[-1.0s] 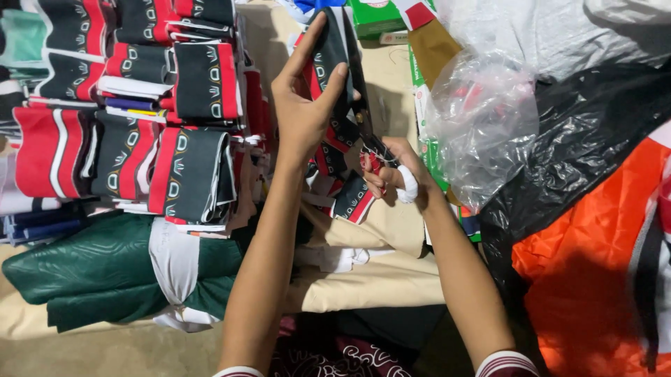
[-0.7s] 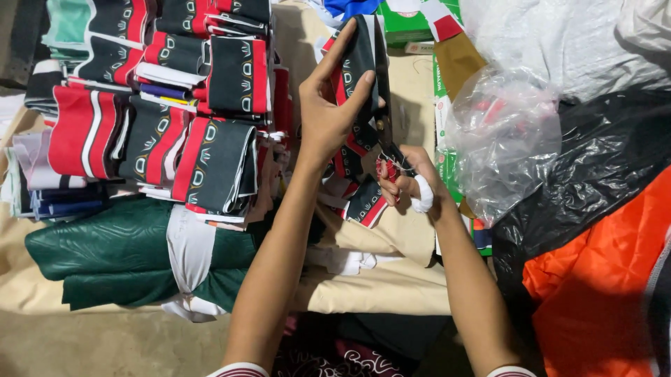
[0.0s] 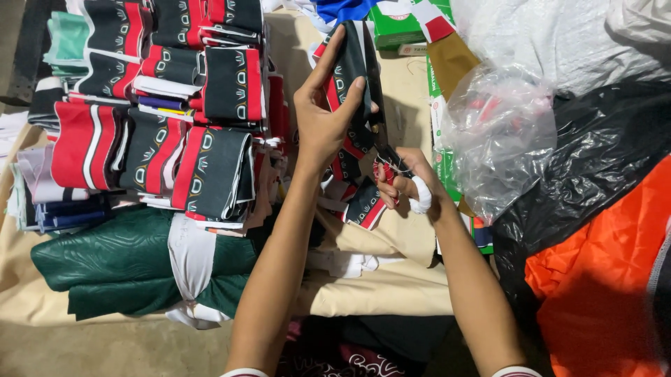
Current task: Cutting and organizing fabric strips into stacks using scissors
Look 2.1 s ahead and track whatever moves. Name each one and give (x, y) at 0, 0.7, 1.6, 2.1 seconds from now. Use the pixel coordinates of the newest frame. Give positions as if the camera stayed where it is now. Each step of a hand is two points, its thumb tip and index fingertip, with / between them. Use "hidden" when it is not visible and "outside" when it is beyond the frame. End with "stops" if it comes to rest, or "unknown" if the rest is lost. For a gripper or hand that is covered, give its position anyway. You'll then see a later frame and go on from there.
left hand: (362, 80)/(340, 32) (365, 81)/(342, 31) (366, 85)/(341, 32) (348, 67)/(339, 34)

